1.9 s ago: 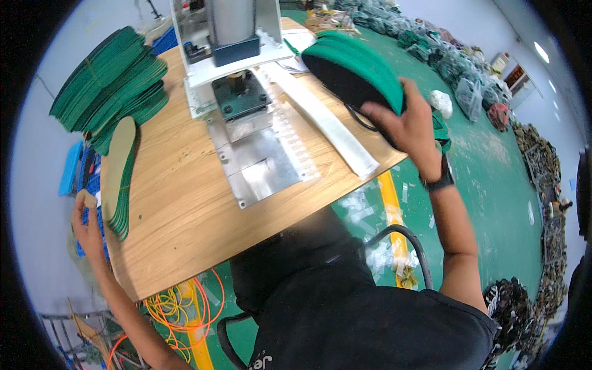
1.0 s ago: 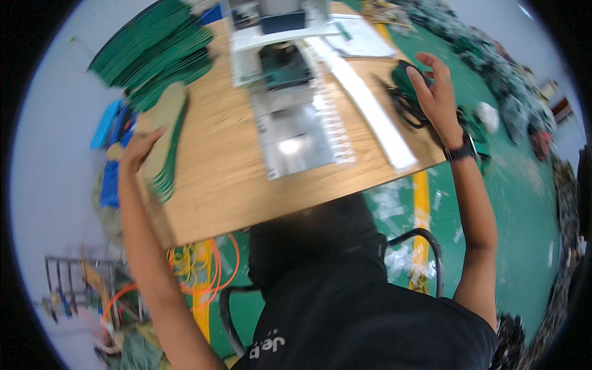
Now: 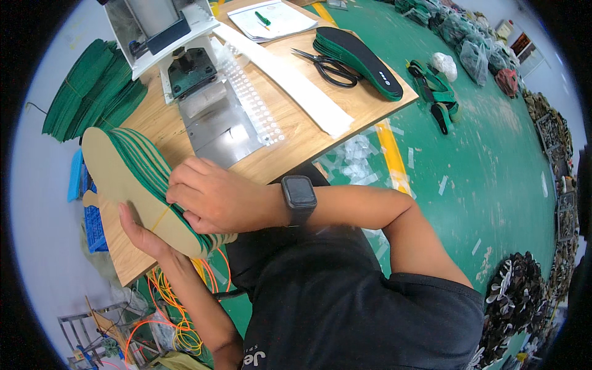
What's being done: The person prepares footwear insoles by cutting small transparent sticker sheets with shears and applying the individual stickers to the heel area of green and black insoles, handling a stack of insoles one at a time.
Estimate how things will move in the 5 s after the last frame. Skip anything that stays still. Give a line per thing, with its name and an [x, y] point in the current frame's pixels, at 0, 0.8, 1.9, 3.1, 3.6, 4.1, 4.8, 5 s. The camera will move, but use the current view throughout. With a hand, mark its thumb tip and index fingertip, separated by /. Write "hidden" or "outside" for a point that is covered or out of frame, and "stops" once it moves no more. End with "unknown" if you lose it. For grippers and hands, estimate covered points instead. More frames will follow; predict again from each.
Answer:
stack of green and black insoles with tan undersides: [143, 190] [165, 179] [181, 183] [185, 174] [187, 178] [195, 184] [179, 143] [179, 142]
yellow rubber band: [161, 217] hidden [253, 120] hidden [274, 119] [299, 133] [254, 87] [254, 87]
left hand: [120, 206]/[132, 179] [163, 219]/[163, 177] [173, 207]/[139, 174] [165, 215]/[141, 195] [143, 193]/[137, 180] [146, 207]/[135, 183] [159, 188]/[122, 149] [158, 185]/[122, 146]
right hand: [191, 215]/[177, 202] [248, 141]/[224, 126] [236, 178]/[225, 145] [240, 166]/[229, 129] [231, 148]/[234, 132] [255, 176]/[246, 124] [230, 127]/[229, 97] [227, 124]/[228, 95]

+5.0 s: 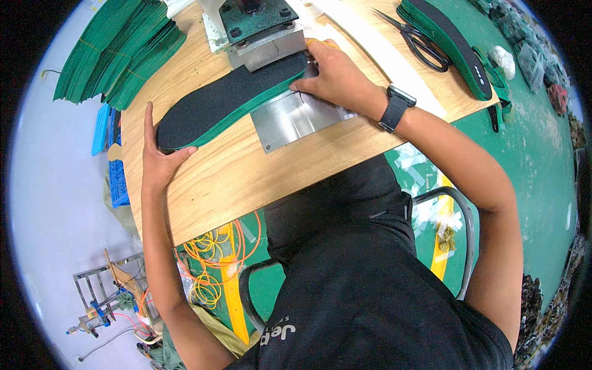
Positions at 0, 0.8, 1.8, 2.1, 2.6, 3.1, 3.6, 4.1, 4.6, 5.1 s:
transparent sticker strip: hidden [337, 140] [313, 178] [314, 163] [318, 171] [321, 161] [340, 172] [347, 181] [353, 189] [380, 210]
black-handled shears: [416, 43] [416, 43] [412, 33] [406, 32] [442, 56] [413, 169] [406, 169] [401, 177] [399, 184] [421, 193]
yellow rubber band: [320, 43] [391, 99] hidden hidden hidden [451, 158] [441, 155] [430, 160] [427, 169] [448, 117]
left hand: [198, 150]/[152, 103] [320, 154]/[336, 129] [311, 142]/[318, 152] [317, 129]/[328, 138] [304, 121]/[313, 124] [297, 128]/[311, 127] [312, 141]/[325, 134] [314, 151]/[324, 143] [326, 160]/[335, 157] [367, 175]/[371, 176]
right hand: [294, 83]/[297, 48] [356, 126]/[360, 106] [424, 47]/[425, 40] [420, 41]/[425, 37] [453, 69]/[440, 36] [419, 212]/[424, 141] [412, 215]/[409, 144] [405, 219]/[398, 151] [403, 224]/[396, 161] [421, 215]/[427, 170]

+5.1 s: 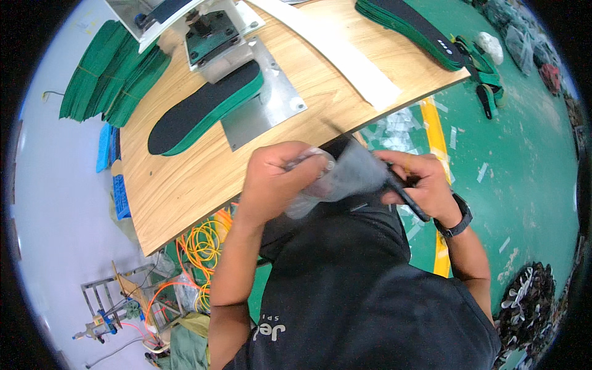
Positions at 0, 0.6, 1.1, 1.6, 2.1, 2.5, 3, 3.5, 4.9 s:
transparent sticker strip: [314, 183] [274, 175] [246, 143] [262, 112] [260, 112] [260, 116] [257, 114] [260, 115] [263, 117]
black-handled shears: [390, 178] [368, 46] [372, 48] stops
yellow rubber band: [395, 92] [404, 34] [272, 125] hidden hidden hidden hidden hidden hidden
left hand: [314, 157]/[321, 160] [246, 157]/[267, 142] [208, 136]/[217, 114] [224, 111]/[206, 82] [223, 112]/[206, 85] [224, 115]/[208, 85] [212, 108]/[202, 97] [180, 113]/[181, 115] [176, 100]/[183, 95]
right hand: [386, 196]/[384, 150] [365, 62]/[374, 28] [250, 140]/[263, 151] [259, 88]/[259, 104] [252, 82]/[253, 98] [252, 82]/[251, 97] [257, 88]/[255, 105] [254, 86]/[255, 101] [257, 86]/[257, 100]

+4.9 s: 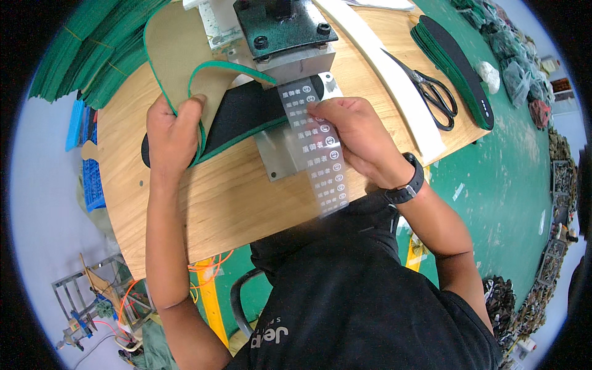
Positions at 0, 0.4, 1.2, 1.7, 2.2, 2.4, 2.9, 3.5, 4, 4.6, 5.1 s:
transparent sticker strip: [316, 148] [317, 153] [341, 151] [319, 147] [317, 151] [339, 150] [315, 150] [321, 152] [312, 151] [312, 158] [335, 152]
left hand: [196, 97]/[204, 89] [207, 100]/[210, 105] [220, 109]/[222, 87] [194, 102]/[197, 91] [253, 129]/[237, 83] [231, 115]/[224, 89] [193, 104]/[192, 84] [246, 126]/[232, 87] [194, 107]/[198, 80] [244, 130]/[227, 76] [231, 121]/[223, 90]
right hand: [314, 106]/[311, 124] [308, 105]/[308, 125] [344, 116]/[337, 129] [314, 103]/[315, 123] [320, 107]/[317, 128] [341, 120]/[335, 137] [310, 103]/[311, 126] [324, 107]/[319, 127] [308, 109]/[307, 128] [313, 107]/[311, 133] [342, 124]/[334, 138]

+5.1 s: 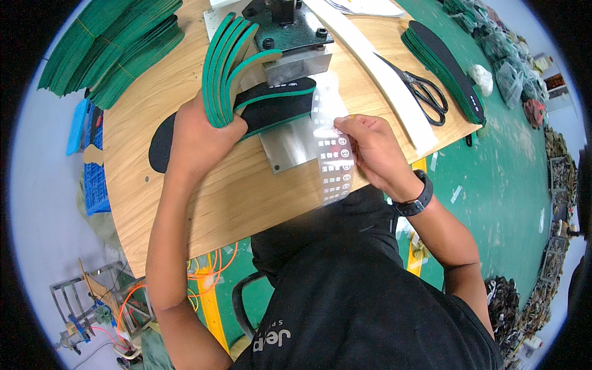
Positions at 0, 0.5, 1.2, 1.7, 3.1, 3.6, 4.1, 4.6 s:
stack of green and black insoles with tan undersides: [231, 106] [224, 108] [223, 118] [240, 108] [232, 108] [221, 111] [212, 117] [216, 116]
transparent sticker strip: [333, 146] [317, 150] [313, 154] [312, 154] [311, 154] [326, 150] [307, 150] [308, 157]
left hand: [237, 118]/[229, 90] [213, 111]/[216, 94] [201, 111]/[199, 82] [249, 131]/[230, 77] [235, 124]/[207, 86] [218, 116]/[207, 100] [195, 114]/[185, 99] [215, 121]/[197, 100]
right hand: [339, 120]/[332, 133] [309, 110]/[311, 130] [305, 109]/[308, 131] [309, 112]/[311, 132] [304, 110]/[309, 130] [326, 114]/[325, 133] [300, 113]/[308, 131] [299, 114]/[310, 137]

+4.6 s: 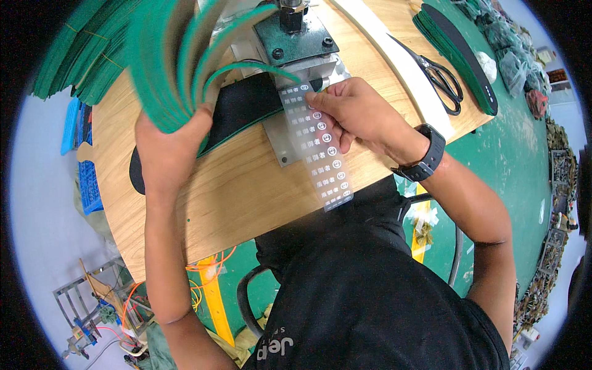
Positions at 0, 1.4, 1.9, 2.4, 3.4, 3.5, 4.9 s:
stack of green and black insoles with tan undersides: [211, 102] [197, 110] [197, 114] [200, 108] [211, 102] [211, 103] [166, 133]
transparent sticker strip: [317, 146] [315, 142] [314, 139] [317, 148] [328, 145] [329, 145] [372, 53]
left hand: [210, 108]/[189, 85] [182, 109]/[171, 100] [181, 107]/[170, 100] [186, 109]/[176, 98] [208, 102]/[199, 95] [208, 102]/[199, 95] [157, 174]/[128, 126]
right hand: [307, 98]/[319, 123] [307, 101]/[318, 120] [305, 101]/[320, 122] [305, 101]/[324, 124] [323, 105]/[332, 124] [323, 104]/[332, 124] [455, 52]/[455, 56]

